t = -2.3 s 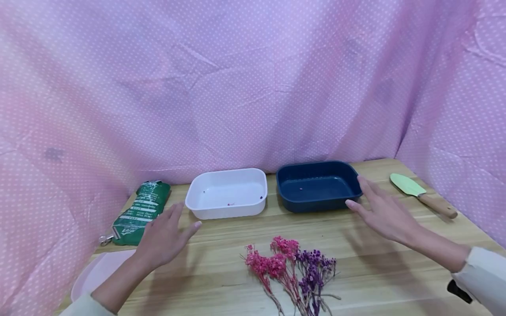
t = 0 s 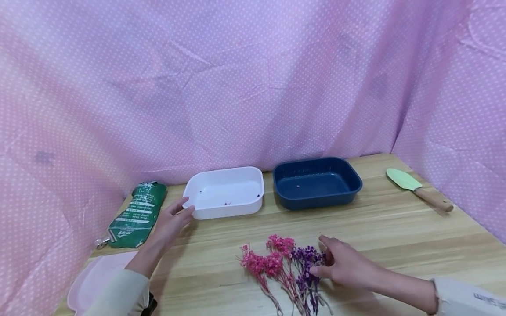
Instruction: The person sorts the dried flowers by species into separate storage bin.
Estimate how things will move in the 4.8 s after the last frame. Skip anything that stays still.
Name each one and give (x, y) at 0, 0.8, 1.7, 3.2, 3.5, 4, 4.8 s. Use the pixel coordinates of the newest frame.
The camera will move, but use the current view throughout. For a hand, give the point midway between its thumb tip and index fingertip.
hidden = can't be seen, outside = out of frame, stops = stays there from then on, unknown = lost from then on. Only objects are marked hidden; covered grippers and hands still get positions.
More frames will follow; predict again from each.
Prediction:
purple dried flower sprig: (319, 265) (322, 259) (320, 257) (264, 174) (255, 164) (245, 170) (231, 195)
right hand: (314, 256) (326, 252) (318, 262) (262, 181) (250, 172) (241, 177) (245, 184)

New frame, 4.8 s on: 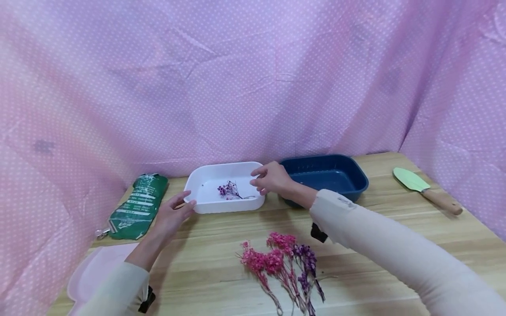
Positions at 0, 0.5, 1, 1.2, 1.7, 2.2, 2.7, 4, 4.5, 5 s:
short purple dried flower sprig: (311, 265) (311, 265) (311, 265) (311, 265) (310, 269) (308, 267) (313, 240) (259, 172) (255, 175) (243, 192)
right hand: (248, 181) (279, 201) (305, 234) (308, 248) (304, 272) (304, 275) (306, 239) (254, 170) (248, 174) (261, 183)

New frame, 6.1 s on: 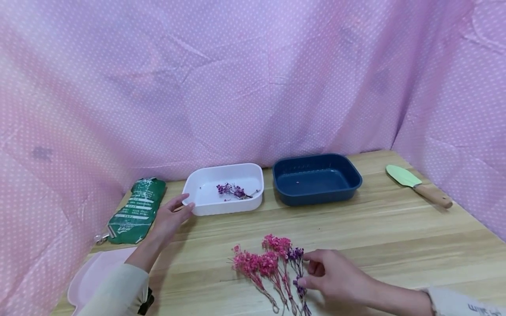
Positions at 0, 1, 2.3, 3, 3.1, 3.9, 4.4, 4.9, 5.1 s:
long purple dried flower sprig: (299, 280) (311, 249) (265, 182) (240, 176) (238, 176) (239, 186) stops
left hand: (186, 199) (186, 199) (186, 199) (186, 199) (186, 199) (186, 199) (186, 199) (175, 199) (178, 211)
right hand: (297, 278) (311, 258) (263, 186) (238, 179) (237, 180) (245, 171) (284, 189) (329, 196) (343, 190)

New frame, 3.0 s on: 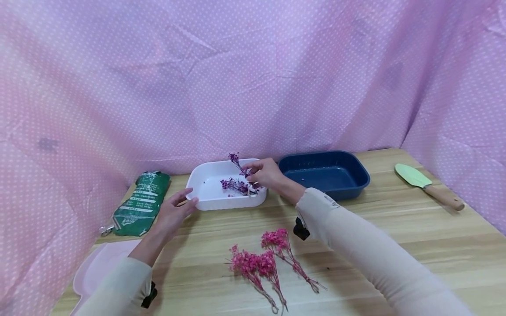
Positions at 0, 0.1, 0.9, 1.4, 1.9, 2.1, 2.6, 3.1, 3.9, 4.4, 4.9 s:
pink dried flower sprig with looped stem: (247, 269) (247, 269) (247, 269) (247, 269) (247, 269) (247, 269) (247, 269) (247, 269) (250, 268) (255, 266) (246, 251)
left hand: (190, 194) (190, 194) (190, 194) (190, 194) (179, 194) (182, 207) (210, 239) (235, 272) (253, 278) (258, 277) (248, 269)
right hand: (242, 175) (242, 176) (250, 167) (290, 187) (336, 195) (351, 189) (372, 181) (373, 171) (368, 172) stops

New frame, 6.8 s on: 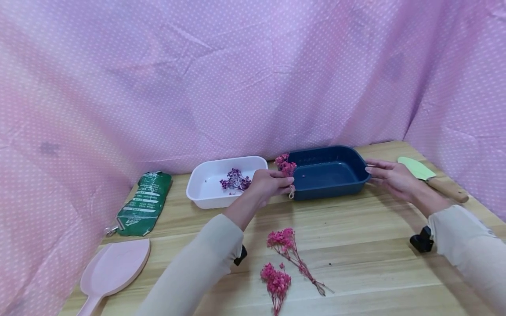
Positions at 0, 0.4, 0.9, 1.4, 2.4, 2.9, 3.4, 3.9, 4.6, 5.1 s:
pink dried flower sprig with looped stem: (287, 171) (289, 169) (302, 174) stops
pink dried flower sprig: (277, 286) (277, 286) (277, 286) (277, 286) (278, 286) (278, 285) (273, 252) (281, 214) (297, 167) (311, 175)
left hand: (290, 179) (292, 177) (293, 170) (273, 192) (267, 285) (266, 303) (272, 275) (281, 221) (300, 170) (302, 166)

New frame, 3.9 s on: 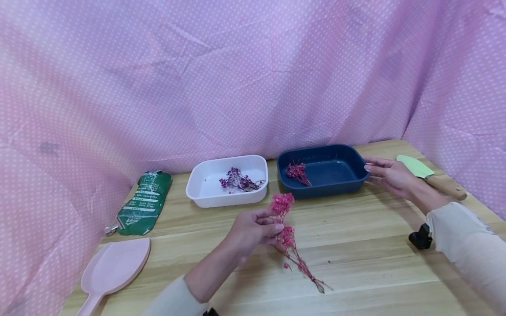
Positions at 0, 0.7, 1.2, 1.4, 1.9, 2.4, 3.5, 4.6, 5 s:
pink dried flower sprig: (280, 212) (296, 166) (310, 174) stops
long pink dried flower sprig: (287, 244) (287, 244) (287, 244) (287, 244) (287, 244) (287, 244) (289, 243) (286, 228) (292, 218)
left hand: (280, 220) (299, 168) (301, 165) (296, 166) (274, 184) (254, 209) (293, 258) (286, 247) (292, 232)

